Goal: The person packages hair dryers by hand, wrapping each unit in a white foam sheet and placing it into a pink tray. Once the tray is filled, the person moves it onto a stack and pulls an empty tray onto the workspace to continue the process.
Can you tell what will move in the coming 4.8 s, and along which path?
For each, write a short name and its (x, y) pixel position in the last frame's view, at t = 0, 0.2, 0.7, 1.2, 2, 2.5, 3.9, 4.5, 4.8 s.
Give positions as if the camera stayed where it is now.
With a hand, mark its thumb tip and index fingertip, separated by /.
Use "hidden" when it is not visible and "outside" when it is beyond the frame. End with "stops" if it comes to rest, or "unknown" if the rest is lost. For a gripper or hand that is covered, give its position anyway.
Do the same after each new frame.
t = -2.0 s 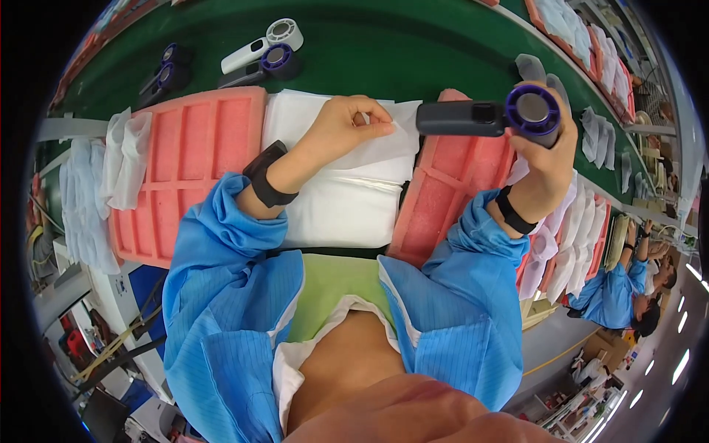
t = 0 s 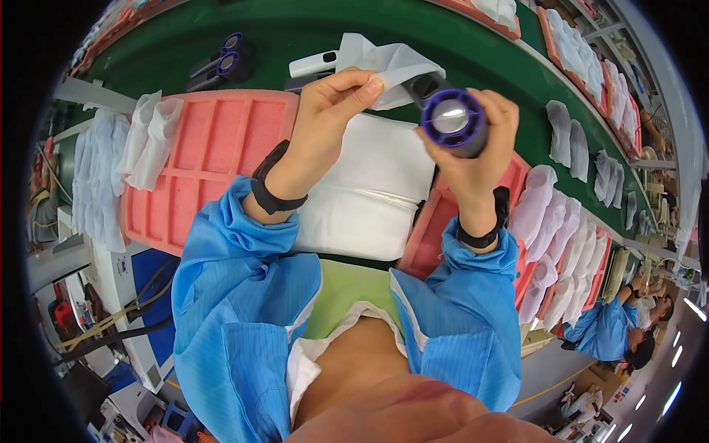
dark gray and purple hair dryer: (445, 111) (413, 122) (426, 113) (413, 99) (409, 135) (494, 81) (504, 92) stops
dark gray and purple hair dryer: (301, 83) (301, 83) (301, 83) (301, 83) (301, 83) (301, 83) (371, 104) (347, 81) (384, 71)
white foam sleeve: (382, 69) (386, 82) (421, 106) (419, 92) (407, 129) (494, 77) (504, 92) stops
white foam sleeve: hidden hidden hidden hidden hidden hidden (309, 51) (290, 49) (342, 33)
left hand: (380, 86)/(386, 81) (409, 132)/(414, 117) (409, 138)/(429, 105) (399, 122)/(389, 86) (374, 89)/(371, 81) (421, 165)/(414, 152) (376, 94)/(379, 90) (396, 122)/(402, 79) (370, 94)/(353, 48)
right hand: (419, 127)/(461, 84) (398, 133)/(430, 79) (406, 132)/(440, 88) (410, 130)/(425, 96) (420, 159)/(417, 128) (479, 96)/(494, 87) (391, 123)/(399, 75) (385, 128)/(412, 70) (389, 125)/(400, 85)

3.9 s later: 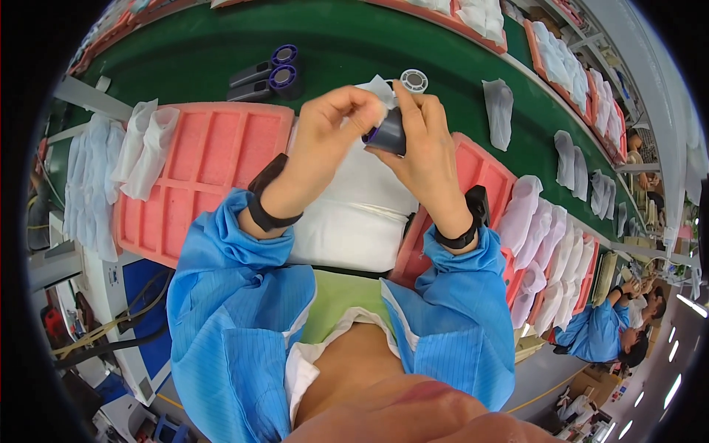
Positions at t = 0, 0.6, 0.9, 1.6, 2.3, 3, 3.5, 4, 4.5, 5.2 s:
dark gray and purple hair dryer: (385, 128) (384, 116) (401, 100) (479, 85) (526, 140) stops
white hair dryer: (411, 82) (411, 82) (411, 82) (411, 82) (445, 105) (388, 117) (423, 104) (403, 86) (380, 102) (355, 80)
white foam sleeve: (377, 93) (378, 99) (416, 86) (477, 78) (526, 140) stops
white foam sleeve: hidden hidden hidden hidden (395, 176) (372, 85) (418, 104) (405, 87) (378, 99) (355, 75)
left hand: (378, 114)/(380, 110) (396, 141)/(403, 99) (372, 114)/(356, 67) (392, 131)/(387, 119) (403, 170)/(399, 166) (371, 100)/(373, 100) (403, 146)/(408, 114) (370, 102)/(356, 67) (357, 83)/(346, 74) (391, 105)/(390, 93)
right hand: (389, 141)/(398, 94) (385, 147)/(411, 89) (386, 143)/(397, 103) (462, 108)/(474, 102) (452, 110)/(458, 86) (382, 144)/(393, 90) (397, 123)/(434, 81) (388, 133)/(398, 102) (396, 145)/(400, 121) (394, 123)/(395, 97)

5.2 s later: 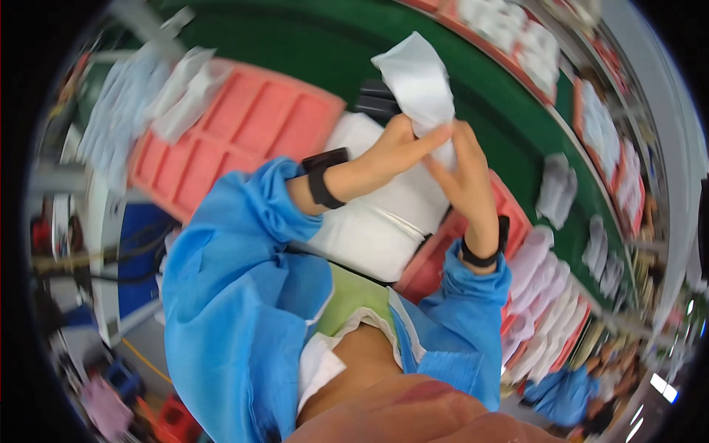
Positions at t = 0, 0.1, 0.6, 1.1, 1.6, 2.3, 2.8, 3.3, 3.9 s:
white hair dryer: (423, 94) (397, 81) (226, 83) (227, 98) stops
dark gray and purple hair dryer: (377, 105) (377, 105) (377, 105) (418, 127) (460, 132) (473, 142) (446, 159) (474, 141) (451, 116)
white foam sleeve: (421, 89) (400, 74) (227, 80) (227, 98) stops
white foam sleeve: hidden hidden hidden hidden (431, 191) (440, 120) (425, 114) (461, 133) (456, 113)
left hand: (446, 128)/(446, 116) (434, 102)/(435, 92) (233, 98)/(218, 72) (429, 209)/(432, 194) (428, 204)/(427, 197) (431, 112)/(430, 114) (433, 150)/(445, 148) (438, 156)/(461, 118) (442, 134)/(436, 100)
right hand: (441, 146)/(448, 121) (444, 145)/(454, 114) (438, 129)/(459, 108) (421, 132)/(438, 113) (442, 131)/(464, 116) (432, 160)/(463, 116) (413, 164)/(450, 111) (433, 150)/(475, 123) (427, 146)/(451, 127)

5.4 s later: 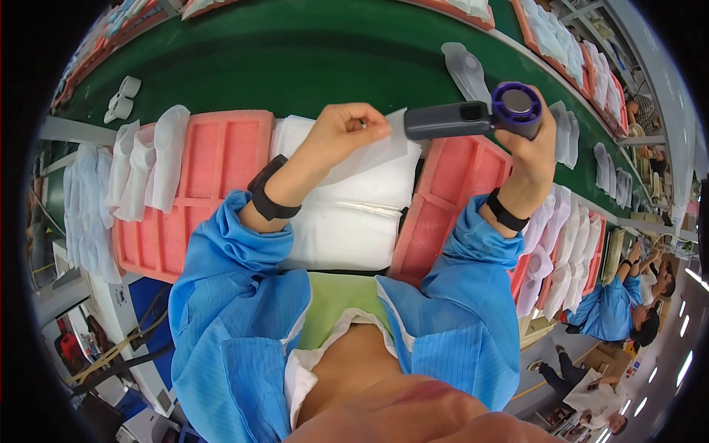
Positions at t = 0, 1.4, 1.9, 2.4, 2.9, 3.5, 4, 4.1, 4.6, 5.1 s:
dark gray and purple hair dryer: (479, 116) (354, 79) (375, 92) (449, 68) (452, 70) (486, 96) stops
white hair dryer: (119, 109) (119, 109) (119, 109) (119, 109) (128, 103) (352, 95) (453, 82) (455, 82) (445, 124) (379, 105)
white foam sleeve: (371, 150) (376, 77) (366, 88) (448, 66) (452, 68) (486, 96) stops
white foam sleeve: hidden hidden hidden hidden hidden hidden (338, 149) (344, 151) (370, 134) (366, 83)
left hand: (385, 132)/(381, 135) (353, 108)/(333, 56) (336, 77)/(327, 70) (211, 18)/(195, 13) (162, 92)/(145, 81) (347, 98)/(341, 51) (398, 174)/(392, 158) (395, 172)/(388, 161) (372, 111)/(372, 116) (360, 111)/(363, 104)
right hand: (492, 125)/(502, 85) (377, 138)/(374, 101) (399, 126)/(395, 99) (456, 93)/(464, 69) (459, 94)/(469, 69) (366, 106)/(401, 49) (449, 96)/(460, 64) (461, 100)/(467, 66) (469, 149)/(465, 91) (368, 129)/(377, 68)

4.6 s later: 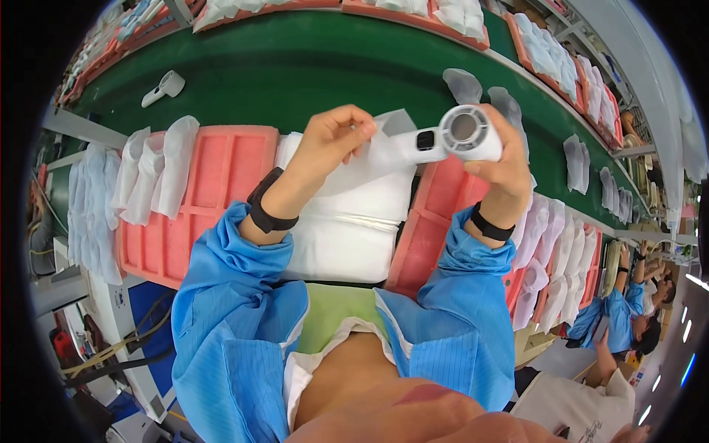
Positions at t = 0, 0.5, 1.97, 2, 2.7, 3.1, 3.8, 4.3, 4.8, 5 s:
white hair dryer: (441, 141) (380, 123) (370, 120) (357, 130) (374, 131) (357, 135) (346, 101) (103, 192) (112, 215) (116, 224)
white hair dryer: (164, 89) (164, 89) (164, 89) (164, 89) (164, 89) (164, 89) (164, 89) (164, 89) (164, 89) (219, 77)
white foam sleeve: (371, 153) (369, 103) (364, 121) (350, 131) (368, 134) (351, 137) (347, 101) (105, 189) (113, 212) (117, 222)
left hand: (374, 131)/(374, 136) (362, 130)/(365, 123) (342, 109)/(334, 98) (328, 98)/(325, 94) (344, 78)/(351, 84) (323, 85)/(327, 88) (366, 116)/(376, 101) (129, 191)/(117, 182) (133, 179)/(105, 164) (219, 89)/(198, 52)
right hand: (465, 166)/(461, 110) (370, 147)/(379, 89) (374, 149)/(373, 132) (369, 155)/(367, 143) (386, 140)/(382, 138) (372, 160)/(369, 151) (361, 154)/(359, 119) (427, 122)/(420, 95) (417, 123)/(410, 102) (417, 127)/(407, 108)

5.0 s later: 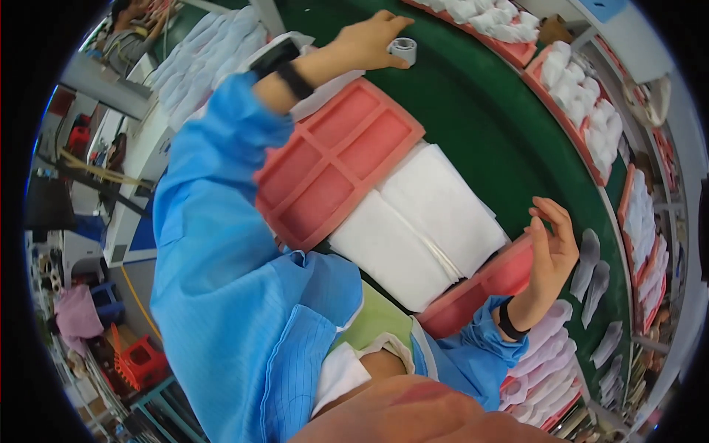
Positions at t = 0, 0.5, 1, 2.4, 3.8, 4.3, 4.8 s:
white hair dryer: (225, 93) (216, 113) stops
white hair dryer: (401, 51) (473, 97) (563, 211) (506, 192) (497, 156) (507, 164) (538, 178)
white foam sleeve: (225, 93) (216, 113) stops
white foam sleeve: hidden hidden (454, 216) (492, 162) (476, 140) (503, 161) (538, 176)
left hand: (401, 63)/(405, 18) (465, 114)/(481, 84) (486, 226)/(501, 201) (494, 203)/(505, 201) (480, 156)/(483, 133) (492, 176)/(493, 149) (504, 170)/(498, 153)
right hand: (538, 219)/(541, 200) (524, 207)/(549, 184) (552, 222)/(580, 209) (486, 203)/(529, 166) (504, 201)/(514, 193) (504, 195)/(520, 192) (514, 194)/(534, 183)

